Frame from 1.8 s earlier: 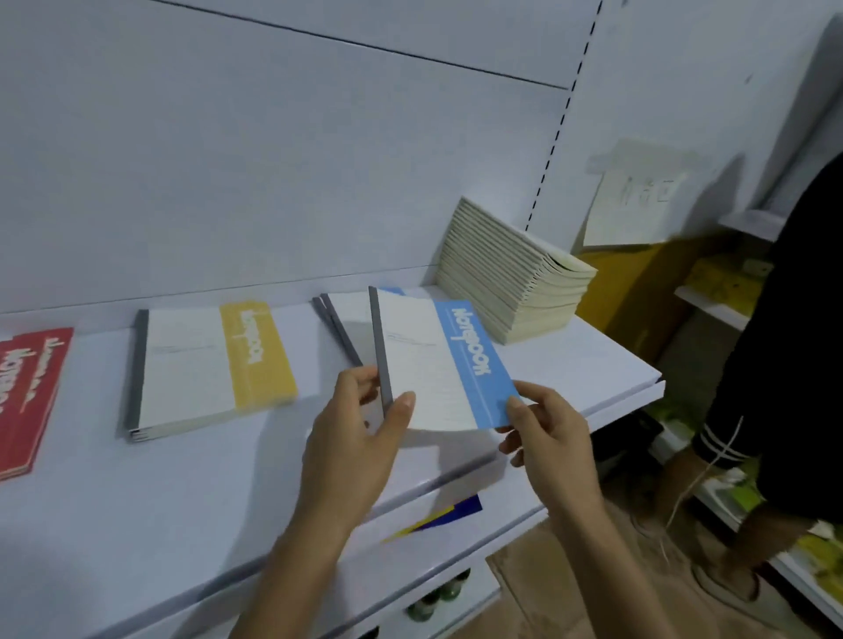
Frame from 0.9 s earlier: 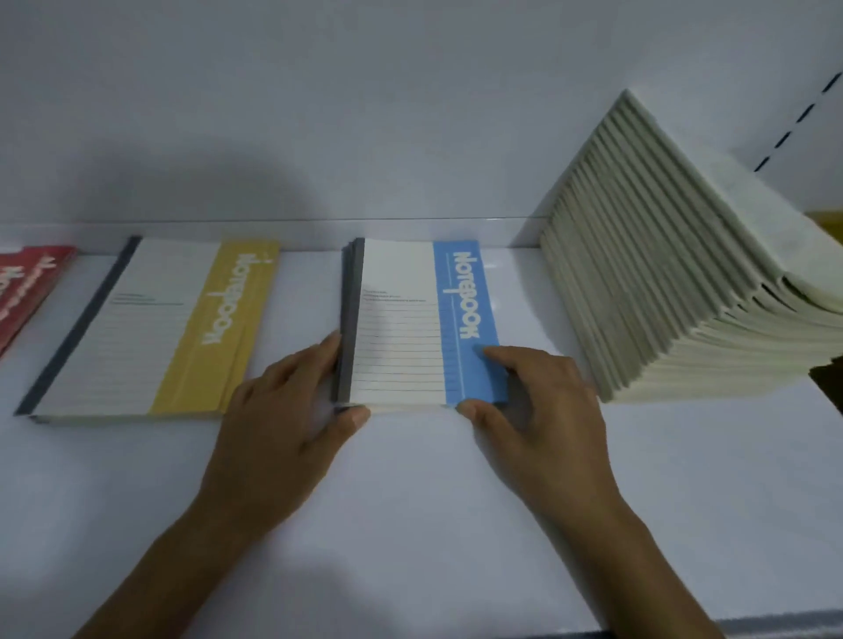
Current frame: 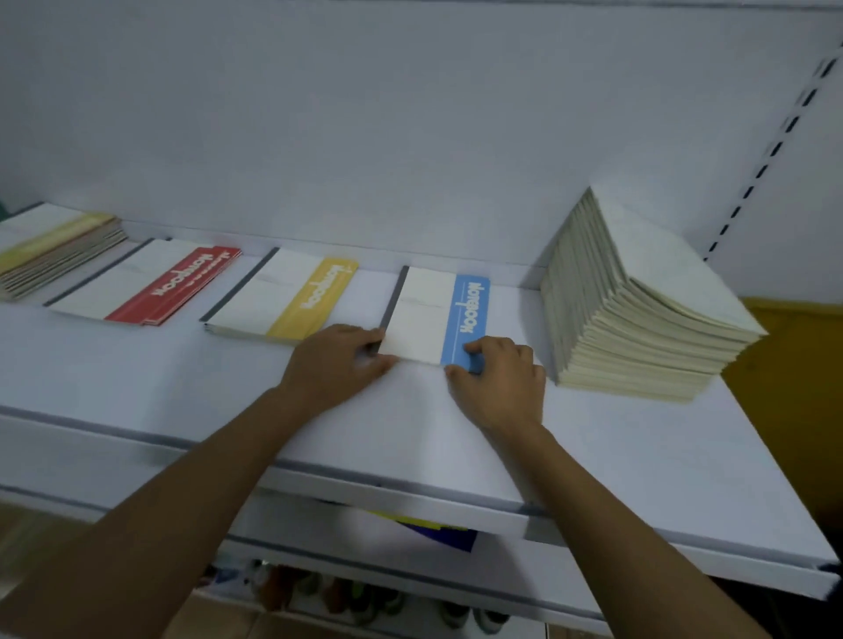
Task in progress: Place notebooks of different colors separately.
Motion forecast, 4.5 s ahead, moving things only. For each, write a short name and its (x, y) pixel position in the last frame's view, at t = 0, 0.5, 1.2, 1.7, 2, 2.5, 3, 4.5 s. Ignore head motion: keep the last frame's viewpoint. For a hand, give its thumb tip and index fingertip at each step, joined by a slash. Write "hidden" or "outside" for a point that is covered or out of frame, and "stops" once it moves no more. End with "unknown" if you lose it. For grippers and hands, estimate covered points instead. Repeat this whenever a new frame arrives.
yellow-striped notebook: (46, 231) (46, 231) (46, 231) (46, 231) (46, 231) (40, 259) (20, 279) (22, 472)
left hand: (390, 357)/(378, 333) (200, 427)/(191, 347) outside outside outside outside outside outside
right hand: (452, 364)/(467, 347) (267, 377)/(304, 348) outside outside outside/(48, 256) outside/(20, 263) outside outside

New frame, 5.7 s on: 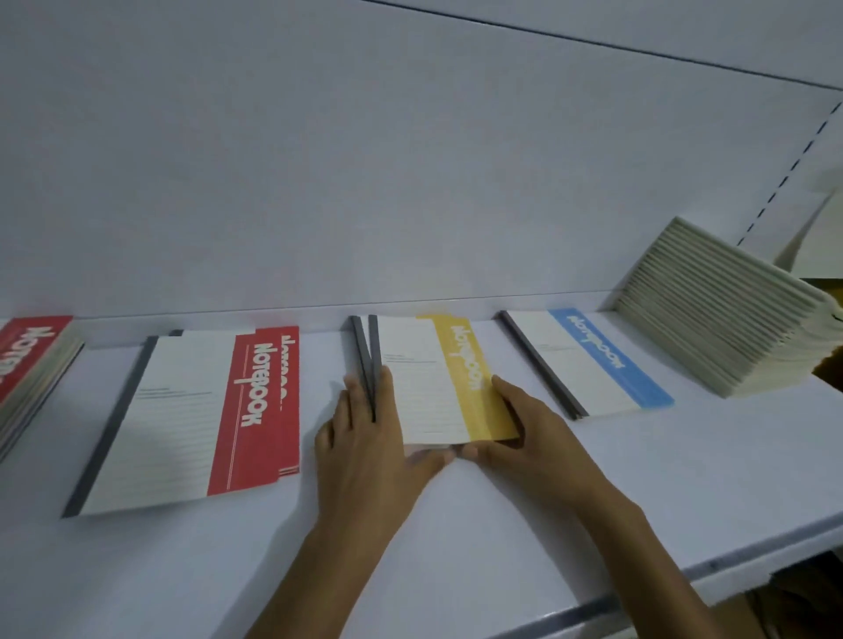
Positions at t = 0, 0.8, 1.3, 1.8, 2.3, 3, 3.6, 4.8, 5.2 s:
yellow-striped notebook: (441, 379) (427, 368) stops
red-striped notebook: (24, 352) (24, 352) (24, 352) (24, 352) (24, 352) (24, 352) (121, 413) outside outside
left hand: (453, 439)/(376, 354) (423, 433)/(378, 380) (395, 615)/(320, 538) unknown
right hand: (456, 444)/(476, 378) (465, 426)/(480, 375) (480, 550)/(461, 476) outside outside outside/(28, 349) outside outside outside

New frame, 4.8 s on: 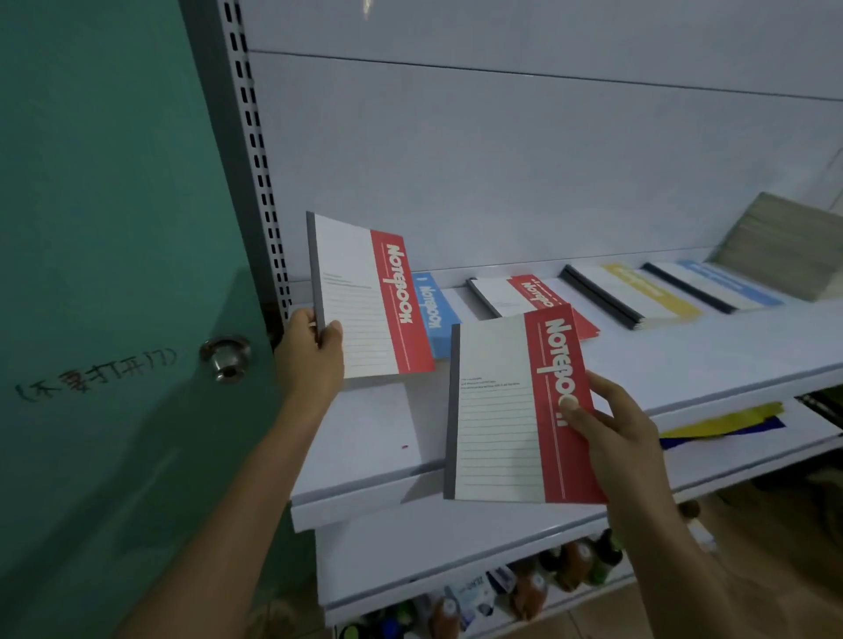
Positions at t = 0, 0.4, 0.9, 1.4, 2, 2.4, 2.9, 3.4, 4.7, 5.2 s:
red-striped notebook: (524, 408) (669, 473) (818, 597) (670, 351) (576, 296) hidden hidden hidden hidden hidden
red-striped notebook: (370, 300) (499, 359) (729, 475) (606, 342) (547, 299) stops
blue-striped notebook: (435, 314) (435, 314) (435, 314) (435, 314) (435, 314) (435, 314) (435, 314) (435, 314) (442, 331) (479, 359)
blue-striped notebook: hidden hidden hidden hidden (465, 327) (465, 327) (465, 327) (465, 327) (465, 327) (394, 308)
left hand: (331, 320)/(330, 318) (446, 388)/(456, 374) (684, 503)/(666, 470) (587, 363)/(578, 335) (576, 340)/(522, 297) (552, 335)/(508, 303) (550, 334)/(510, 320) (567, 387)/(529, 354) (445, 357)/(442, 356) (390, 317)/(359, 292)
right hand: (568, 393)/(575, 369) (710, 456)/(712, 427) (842, 482)/(815, 455) (650, 381)/(660, 344) (562, 338)/(565, 306) (574, 336)/(574, 294) (572, 332)/(578, 323) (598, 379)/(599, 337) (489, 328)/(479, 347) (525, 358)/(512, 355)

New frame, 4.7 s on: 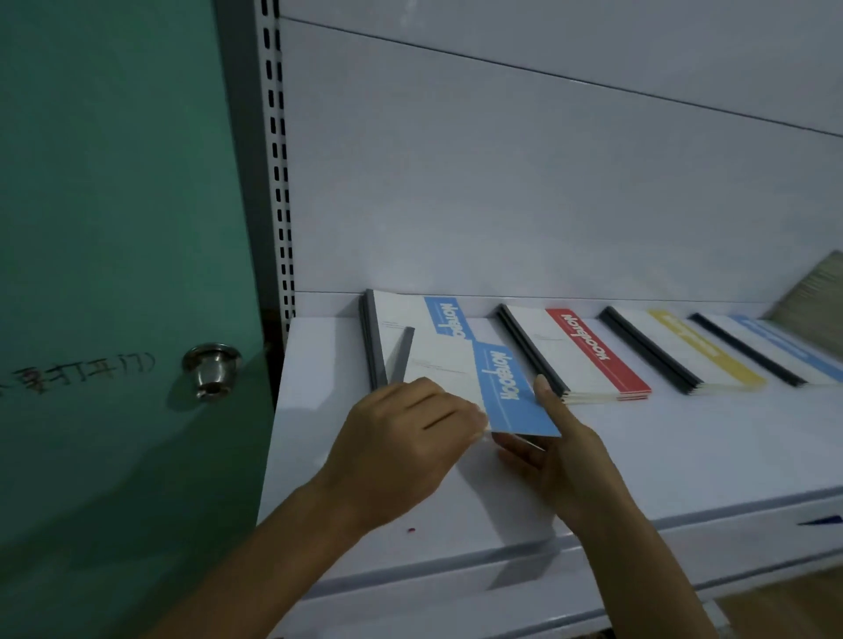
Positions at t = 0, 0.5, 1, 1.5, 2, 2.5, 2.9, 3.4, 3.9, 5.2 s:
blue-striped notebook: (472, 382) (511, 418) (513, 422) (542, 444) (575, 405) outside outside hidden hidden hidden
blue-striped notebook: (415, 320) (409, 335) (401, 339) (402, 351) (515, 271) outside outside outside (813, 347) (751, 349)
red-striped notebook: hidden hidden (457, 324) (469, 351) (425, 367) stops
left hand: (477, 422)/(471, 418) (407, 350)/(374, 315) (350, 355)/(364, 322) (351, 376)/(355, 342) (435, 321)/(439, 259) outside outside outside outside/(795, 337) (808, 381)/(781, 350)
right hand: (530, 385)/(512, 402) (570, 426)/(553, 419) (583, 434)/(564, 424) (620, 455)/(600, 445) (673, 407)/(650, 389) outside outside outside outside (829, 379)/(820, 346)

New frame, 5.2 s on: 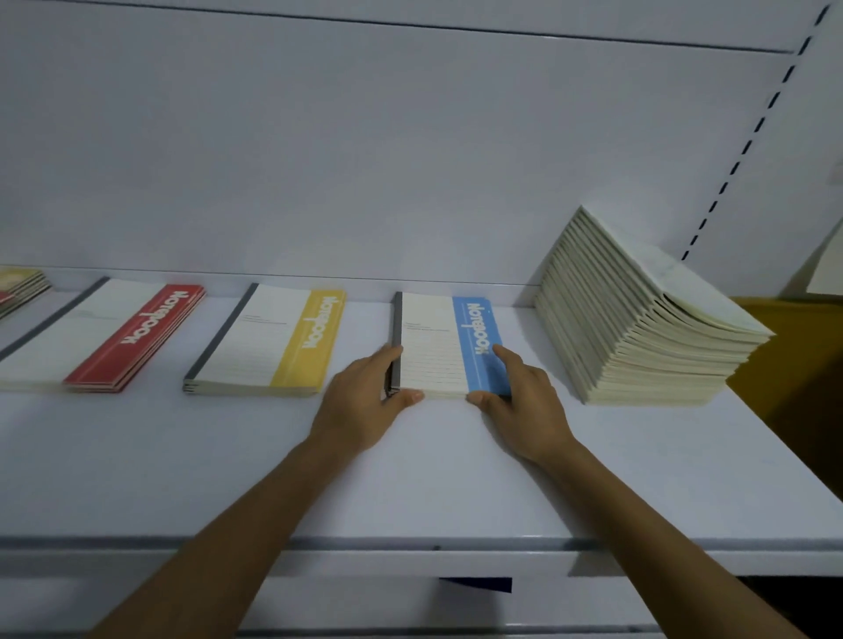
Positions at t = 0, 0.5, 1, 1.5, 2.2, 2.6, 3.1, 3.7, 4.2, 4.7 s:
red-striped notebook: outside outside outside outside outside outside outside outside (82, 304) (108, 314)
yellow-striped notebook: (16, 279) (16, 279) (16, 279) (16, 279) (16, 279) (16, 279) outside outside outside outside
left hand: (418, 388)/(405, 345) (324, 379)/(308, 308) outside outside outside outside outside outside outside outside
right hand: (469, 388)/(494, 342) (367, 359)/(395, 296) outside outside outside outside outside outside (88, 323)/(101, 313) (101, 323)/(127, 315)

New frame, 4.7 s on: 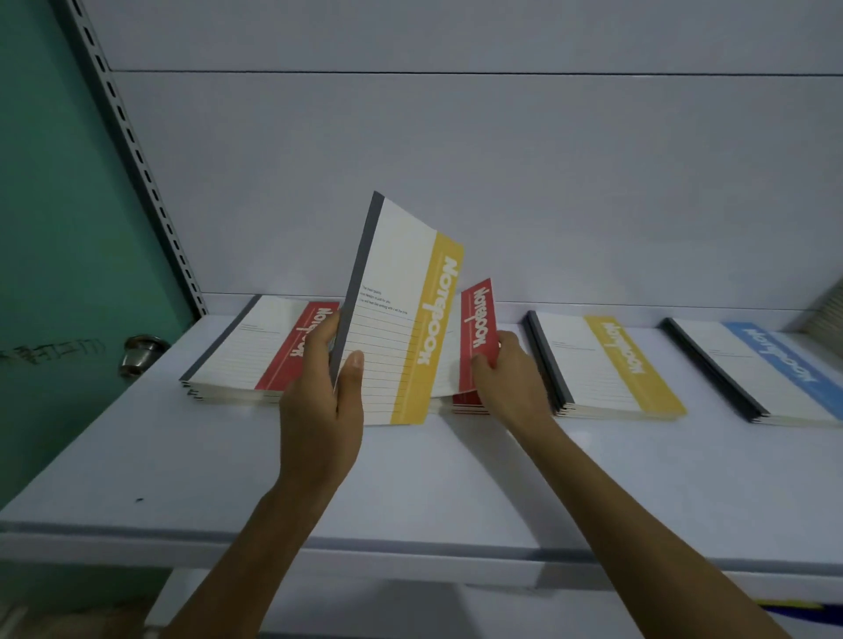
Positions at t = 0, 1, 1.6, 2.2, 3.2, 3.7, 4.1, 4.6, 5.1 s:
red-striped notebook: (472, 343) (433, 353) (433, 353) (433, 353) (433, 353) (433, 353) (433, 353) (433, 353) hidden
yellow-striped notebook: (398, 314) (603, 330) (590, 363) (616, 363) stops
red-striped notebook: (261, 343) (261, 343) (261, 343) (261, 343) (335, 410) (354, 410) (368, 392) (501, 335) (460, 365)
blue-striped notebook: hidden hidden hidden hidden (193, 315) (235, 334) (165, 270) (244, 333) (342, 369)
left hand: (360, 354)/(347, 311) (605, 373)/(577, 335) (593, 398)/(563, 355) (512, 364)/(508, 329) (209, 445)/(251, 403) (235, 357)/(244, 346) (149, 320)/(149, 288) (220, 366)/(212, 346) (305, 391)/(299, 373)
right hand: (481, 351)/(484, 344) (669, 343)/(671, 314) (625, 372)/(631, 361) (521, 342)/(515, 330) (298, 402)/(312, 397) (314, 398)/(331, 392) (333, 391)/(340, 385) (494, 330)/(507, 323) (472, 351)/(484, 336)

